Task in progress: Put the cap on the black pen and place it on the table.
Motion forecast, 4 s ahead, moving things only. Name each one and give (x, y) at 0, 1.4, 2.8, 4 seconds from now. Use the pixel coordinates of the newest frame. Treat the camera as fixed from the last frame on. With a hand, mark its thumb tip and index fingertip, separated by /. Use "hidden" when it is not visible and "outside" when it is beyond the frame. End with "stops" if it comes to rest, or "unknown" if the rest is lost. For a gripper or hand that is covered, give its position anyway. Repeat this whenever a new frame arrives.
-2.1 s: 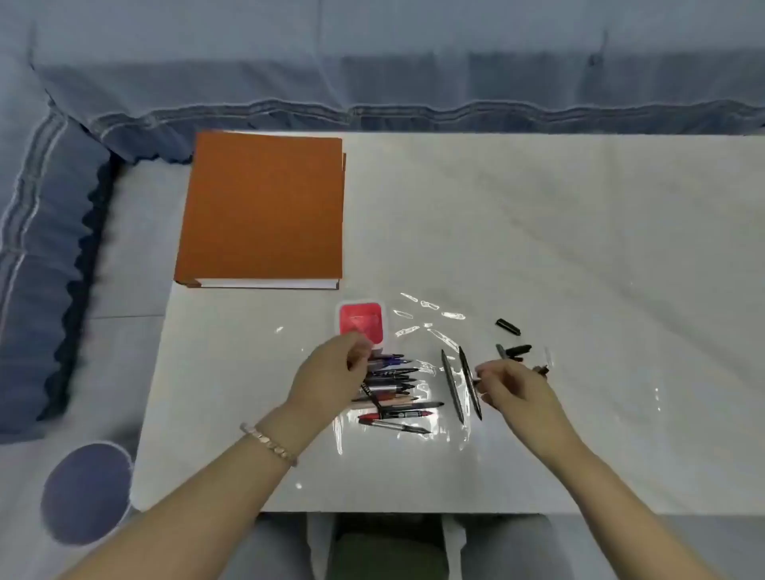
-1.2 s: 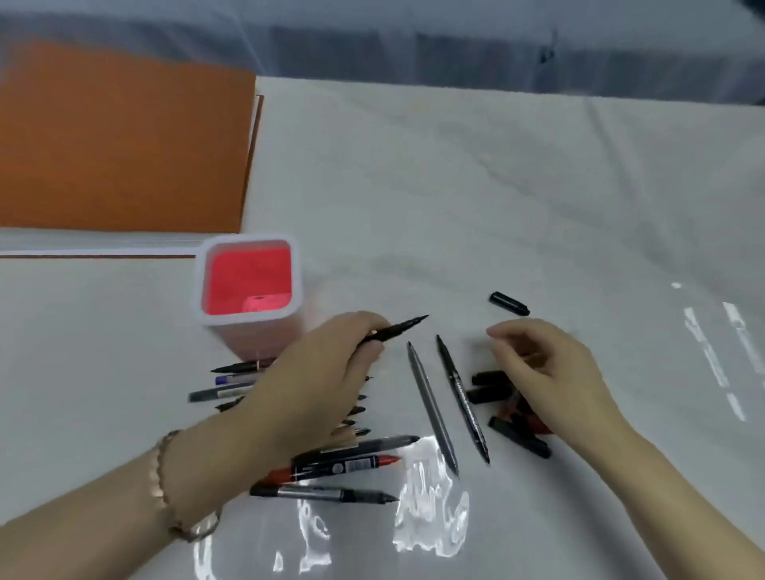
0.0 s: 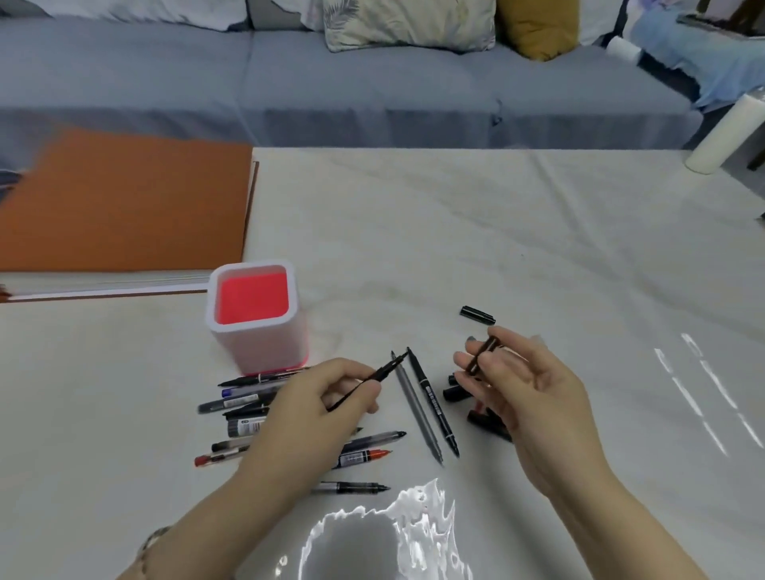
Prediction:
black pen with gold lettering: (365, 384) (365, 432) (374, 348) (374, 348)
black twin-tip marker: (263, 377) (263, 377) (323, 356) (365, 401)
slim black pen cap: (482, 355) (403, 422) (409, 341) (409, 341)
left hand: (376, 384)/(388, 382) (382, 427)/(384, 441) (321, 359)/(333, 346) (379, 394)/(400, 389)
right hand: (478, 351)/(483, 327) (388, 428)/(387, 424) (484, 372)/(476, 367) (450, 368)/(451, 358)

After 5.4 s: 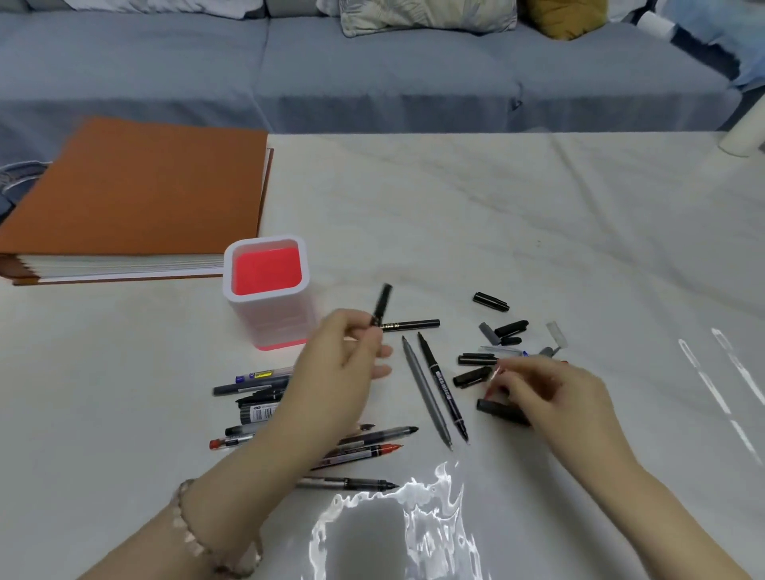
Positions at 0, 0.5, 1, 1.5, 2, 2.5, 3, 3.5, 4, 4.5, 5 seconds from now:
black twin-tip marker: (372, 325) (376, 344) (377, 363) (391, 380) (369, 362) (387, 375) (391, 372) (388, 373) (396, 386) (402, 378) (383, 301)
small black marker cap: (384, 297) (428, 324) (306, 386) (319, 395) hidden hidden hidden hidden hidden hidden (341, 305)
black pen cap: (477, 359) (472, 348) (484, 335) (464, 364) (485, 356) (480, 360) stops
black marker cap with clip: (512, 328) (512, 328) (512, 328) (512, 328) (512, 328) (510, 328) (492, 348) (478, 352) (440, 376) (453, 375) (418, 296)
left hand: (371, 319)/(383, 318) (362, 346)/(349, 352) (359, 373)/(372, 357) (366, 386)/(390, 379) (367, 365)/(376, 375) (382, 379)/(394, 369) (387, 381)/(406, 361) (388, 385)/(406, 365) (404, 389)/(417, 360) (391, 376)/(393, 359) (402, 393)/(417, 389)
right hand: (503, 376)/(485, 367) (475, 343)/(466, 339) (490, 332)/(472, 330) (476, 361)/(449, 347) (485, 356)/(469, 350) (513, 325)/(501, 314) (504, 339)/(485, 340) (492, 345)/(476, 344) (459, 380)/(441, 364) (430, 376)/(416, 370) (439, 312)/(432, 292)

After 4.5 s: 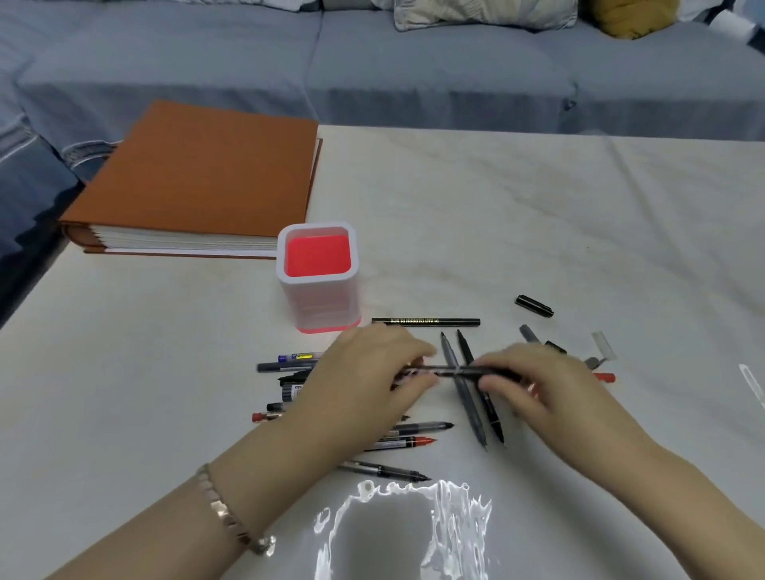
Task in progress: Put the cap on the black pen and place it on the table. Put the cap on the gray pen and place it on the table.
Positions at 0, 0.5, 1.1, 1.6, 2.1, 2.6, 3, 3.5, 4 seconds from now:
black twin-tip marker: (445, 372) (426, 293) stops
gray pen: (464, 391) (465, 394) (468, 345) (435, 343) (442, 348) (449, 356) (460, 352) (424, 333) (380, 305)
black marker cap with clip: (498, 374) (462, 292) stops
small gray pen cap: (528, 334) (528, 334) (528, 334) (531, 328) (527, 329) (516, 342) (515, 348) (506, 325) (497, 341)
left hand: (435, 368)/(436, 353) (440, 388)/(454, 386) (452, 342)/(457, 345) (425, 348)/(443, 334) (432, 353)/(452, 347) (439, 368)/(459, 345) (443, 354)/(446, 350) (415, 329)/(436, 318) (358, 285)/(373, 262)
right hand: (473, 372)/(458, 366) (481, 311)/(474, 291) (602, 379)/(586, 377) (530, 320)/(525, 316) (530, 326)/(527, 313) (515, 338)/(515, 324) (502, 349)/(505, 339) (513, 322)/(511, 315) (507, 344)/(502, 336)

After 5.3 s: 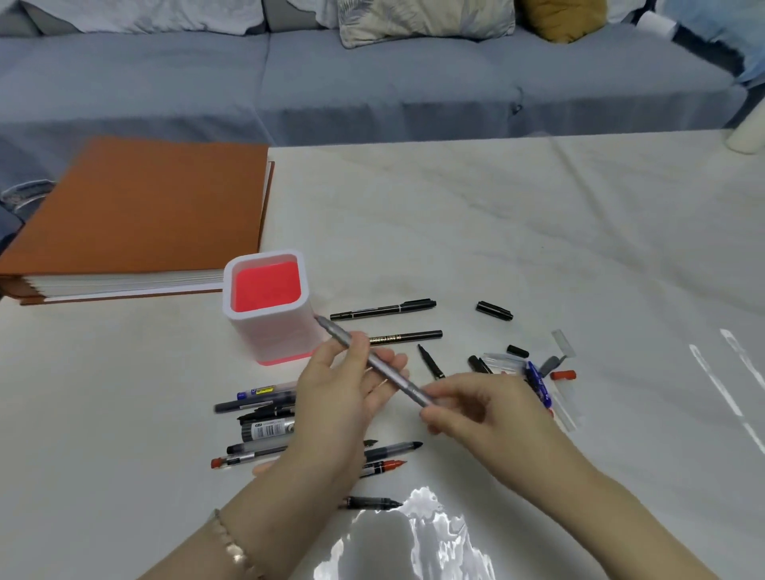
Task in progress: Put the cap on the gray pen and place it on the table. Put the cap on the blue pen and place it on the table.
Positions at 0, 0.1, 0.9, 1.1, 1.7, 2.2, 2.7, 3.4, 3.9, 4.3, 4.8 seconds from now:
gray pen: (378, 364) (373, 368) (377, 375) (386, 377) (399, 385) (391, 388) (409, 389) (387, 333) stops
blue pen with clear barrel: (269, 390) (269, 390) (269, 390) (269, 390) (269, 390) (269, 390) (269, 390) (317, 377) (357, 359) (389, 371) (392, 381)
small gray pen cap: (424, 401) (386, 429) hidden hidden hidden hidden hidden (337, 338) stops
gray pen cap with clip: (550, 365) (550, 365) (508, 327) (463, 341) (444, 343) (426, 372) (450, 389) (426, 327) stops
blue pen cap: (538, 383) (538, 383) (538, 383) (538, 383) (538, 383) (538, 383) (538, 383) (538, 383) (538, 383) (533, 374) (543, 358)
left hand: (365, 326)/(382, 336) (376, 323)/(393, 331) (382, 376)/(391, 372) (391, 379)/(398, 374) (400, 393)/(416, 378) (395, 397)/(412, 365) (399, 387)/(402, 377) (311, 366)/(316, 367) (353, 365)/(353, 359) (381, 367)/(390, 365) (393, 384)/(407, 381)
right hand: (417, 409)/(410, 408) (445, 406)/(441, 410) (497, 335)/(490, 326) (461, 336)/(451, 326) (445, 341)/(441, 317) (427, 367)/(426, 354) (409, 404)/(394, 384) (441, 318)/(433, 313) (547, 378)/(532, 373) (528, 371)/(527, 375) (513, 331)/(501, 345)

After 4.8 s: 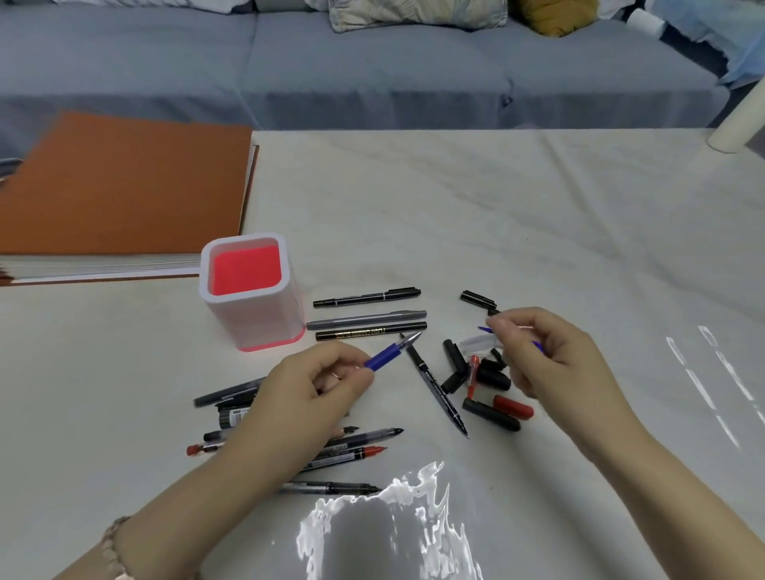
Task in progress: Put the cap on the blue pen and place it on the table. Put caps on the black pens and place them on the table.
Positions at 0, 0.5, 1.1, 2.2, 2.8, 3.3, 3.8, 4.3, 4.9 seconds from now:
blue pen with clear barrel: (368, 365) (365, 387) (394, 394) (366, 305) stops
black twin-tip marker: (435, 386) (435, 386) (435, 386) (369, 350) (353, 340) (333, 333) (333, 339) (328, 304) (324, 322)
black pen cap: (455, 358) (455, 358) (455, 358) (443, 351) (448, 351) (408, 360) (398, 376) (463, 361) (435, 364)
blue pen cap: (516, 340) (425, 361) (426, 387) (405, 303) stops
left hand: (371, 369)/(384, 366) (377, 387)/(395, 387) (391, 387)/(404, 394) (362, 347)/(371, 343) (353, 323)/(353, 307) (337, 318)/(333, 288) (352, 333)/(349, 317) (337, 285)/(327, 278) (326, 302)/(333, 294)
right hand: (492, 317)/(480, 331) (436, 335)/(412, 361) (424, 381)/(408, 390) (436, 351)/(451, 356) (454, 358)/(444, 352) (416, 363)/(401, 353) (404, 378)/(391, 371) (472, 366)/(459, 355) (472, 295)/(479, 290)

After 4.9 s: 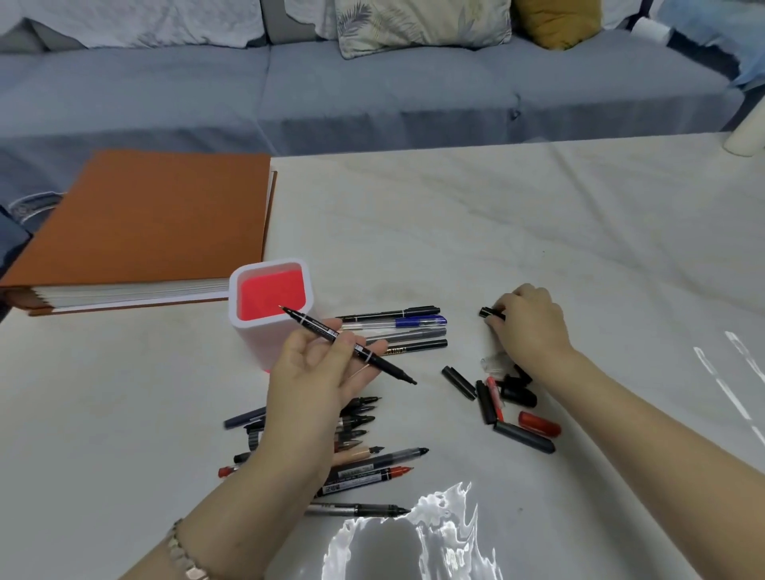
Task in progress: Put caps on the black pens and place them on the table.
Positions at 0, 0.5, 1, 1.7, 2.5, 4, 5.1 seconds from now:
black twin-tip marker: (349, 344) (347, 347) (342, 356) (371, 362) (382, 371) (380, 406) (392, 405)
black marker cap with clip: (491, 313) (463, 372) (453, 375) (429, 396) hidden hidden hidden
small black marker cap: (511, 340) (511, 340) (511, 340) (511, 340) (527, 346) (471, 369) (529, 337)
left hand: (350, 325)/(356, 317) (343, 327)/(351, 319) (349, 335)/(352, 323) (394, 365)/(392, 352) (387, 370)/(392, 359) (400, 403)/(411, 396) (409, 402)/(420, 385)
right hand: (490, 310)/(498, 305) (448, 384)/(449, 373) (433, 388)/(433, 371) (426, 411)/(407, 392) (530, 342)/(517, 341) (457, 372)/(449, 372) (521, 343)/(502, 326)

